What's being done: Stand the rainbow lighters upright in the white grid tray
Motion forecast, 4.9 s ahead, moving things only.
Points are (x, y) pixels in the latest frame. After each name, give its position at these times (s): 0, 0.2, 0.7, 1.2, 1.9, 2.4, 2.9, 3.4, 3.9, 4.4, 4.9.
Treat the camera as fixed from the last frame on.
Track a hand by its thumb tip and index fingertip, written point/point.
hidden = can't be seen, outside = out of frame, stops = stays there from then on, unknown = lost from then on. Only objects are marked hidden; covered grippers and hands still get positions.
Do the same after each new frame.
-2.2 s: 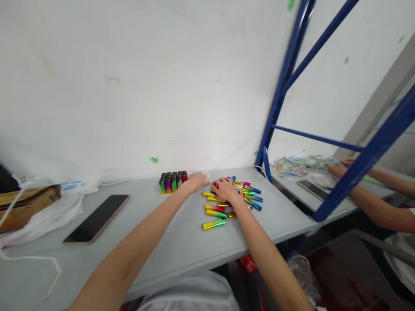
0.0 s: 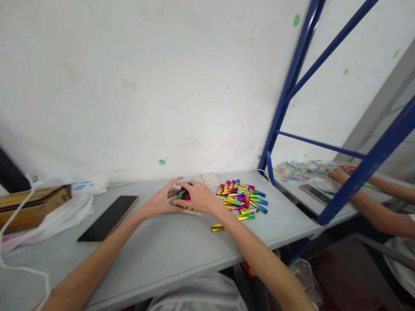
white grid tray: (189, 210) (192, 205) (200, 190) (202, 190) (203, 191) (204, 192) (204, 193) (205, 194) (203, 197) (204, 196) (199, 195)
bunch of rainbow lighters: (184, 198) (194, 193) (209, 188) (210, 189) (212, 190) (214, 190) (214, 194) (214, 195) (212, 198) (212, 196) (208, 198)
left hand: (184, 209)/(183, 179) (188, 201)/(184, 175) (204, 179)/(201, 175) (206, 178)/(203, 178) (206, 178)/(205, 181) (206, 180)/(205, 181) (206, 181)/(206, 181) (206, 182)/(206, 185) (205, 183)/(206, 186) (205, 183)/(205, 187) (201, 182)/(199, 186)
right hand: (173, 205)/(176, 185) (181, 193)/(185, 183) (204, 173)/(206, 176) (208, 173)/(209, 174) (213, 176)/(211, 180) (217, 176)/(218, 181) (223, 175)/(224, 181) (223, 179)/(221, 180) (211, 187)/(208, 188) (216, 185)/(212, 184) (212, 190)/(212, 190)

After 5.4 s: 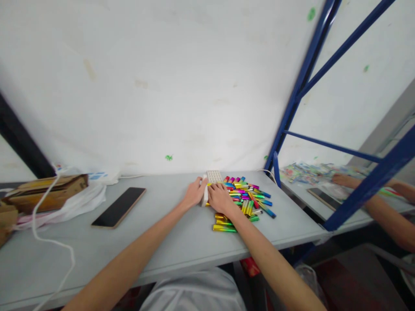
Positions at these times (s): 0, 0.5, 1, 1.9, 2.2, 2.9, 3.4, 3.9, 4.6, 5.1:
white grid tray: (215, 177) (215, 177) (215, 177) (216, 176) (217, 176) (197, 175) (183, 195) (184, 194) (189, 199) (203, 195)
white grid tray: (204, 192) (194, 187) (188, 177) stops
magenta and gold lighter: hidden hidden hidden hidden hidden hidden hidden hidden (233, 175) (221, 169)
left hand: (207, 180)/(207, 183) (195, 173)/(195, 178) (183, 182)/(180, 176) (209, 181)/(209, 179) (214, 183)/(210, 182) (194, 172)/(191, 176) (181, 196)/(180, 189) (188, 208)/(191, 201) (186, 210)/(181, 199) (200, 204)/(195, 193)
right hand: (208, 193)/(207, 191) (210, 191)/(210, 192) (209, 190)/(210, 192) (212, 186)/(212, 186) (226, 177)/(225, 178) (240, 175)/(240, 175) (233, 183)/(232, 182) (238, 175)/(238, 176) (229, 176)/(232, 175) (220, 162)/(222, 157)

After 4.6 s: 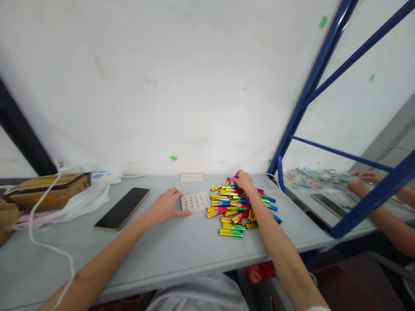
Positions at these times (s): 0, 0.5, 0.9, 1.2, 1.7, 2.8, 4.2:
white grid tray: (196, 202) (209, 198) stops
magenta and gold lighter: (236, 178) (227, 172) (220, 182) (214, 182) (216, 184) (199, 190) (197, 189)
left hand: (189, 213)/(184, 201) (203, 207)/(198, 195) (203, 207)/(198, 196) (203, 208)/(199, 196) (202, 210)/(197, 194) (202, 210)/(200, 195) (201, 207)/(197, 194)
right hand: (233, 179)/(235, 177) (226, 165)/(228, 160) (216, 172)/(216, 174) (208, 177)/(211, 186) (211, 181)/(214, 191) (197, 191)/(200, 193) (213, 183)/(213, 184)

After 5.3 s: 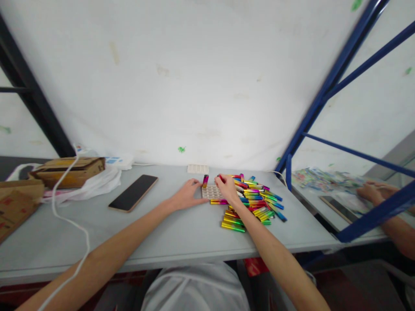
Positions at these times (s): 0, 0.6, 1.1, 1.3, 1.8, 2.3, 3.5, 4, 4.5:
red and gold lighter: (219, 179) (214, 182) (208, 182) (208, 183) (206, 185) (203, 181) stops
green and gold lighter: hidden hidden hidden hidden hidden (235, 215) (214, 174) (214, 183) (212, 181)
right hand: (215, 177)/(220, 185) (212, 174)/(217, 184) (206, 180)/(209, 186) (206, 182)/(208, 185) (205, 187)/(209, 189) (231, 219)/(232, 219) (212, 169)/(212, 173) (214, 172)/(216, 185) (214, 171)/(207, 180)

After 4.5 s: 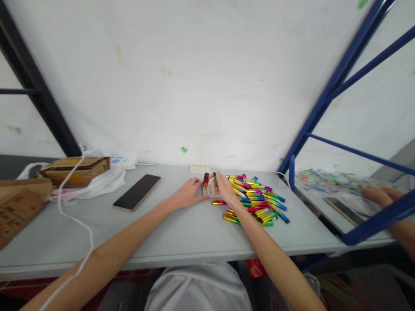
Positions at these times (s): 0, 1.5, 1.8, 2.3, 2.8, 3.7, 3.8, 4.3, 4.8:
metallic rainbow lighter: hidden hidden hidden (241, 187) (240, 180) (216, 177) (216, 178) (217, 176) (209, 185)
right hand: (216, 171)/(209, 180) (243, 186)/(242, 185) (243, 187)/(242, 186) (237, 193)/(239, 192) (237, 180)/(237, 179) (213, 171)/(217, 184) (214, 174)/(218, 187) (214, 175)/(214, 181) (210, 180)/(211, 185)

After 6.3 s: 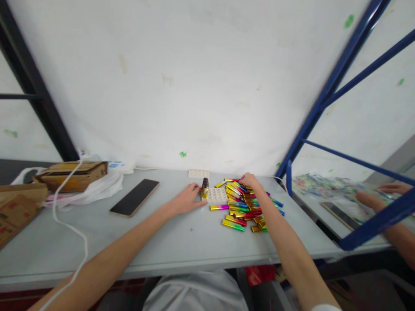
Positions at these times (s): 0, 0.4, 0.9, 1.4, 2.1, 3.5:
magenta and gold lighter: (239, 181) (236, 169) (217, 186) (217, 188) (208, 193) (206, 193)
right hand: (241, 183)/(241, 183) (234, 164)/(234, 165) (211, 181)/(213, 192) (210, 185)/(214, 194) (206, 190)/(211, 197) (226, 190)/(226, 195)

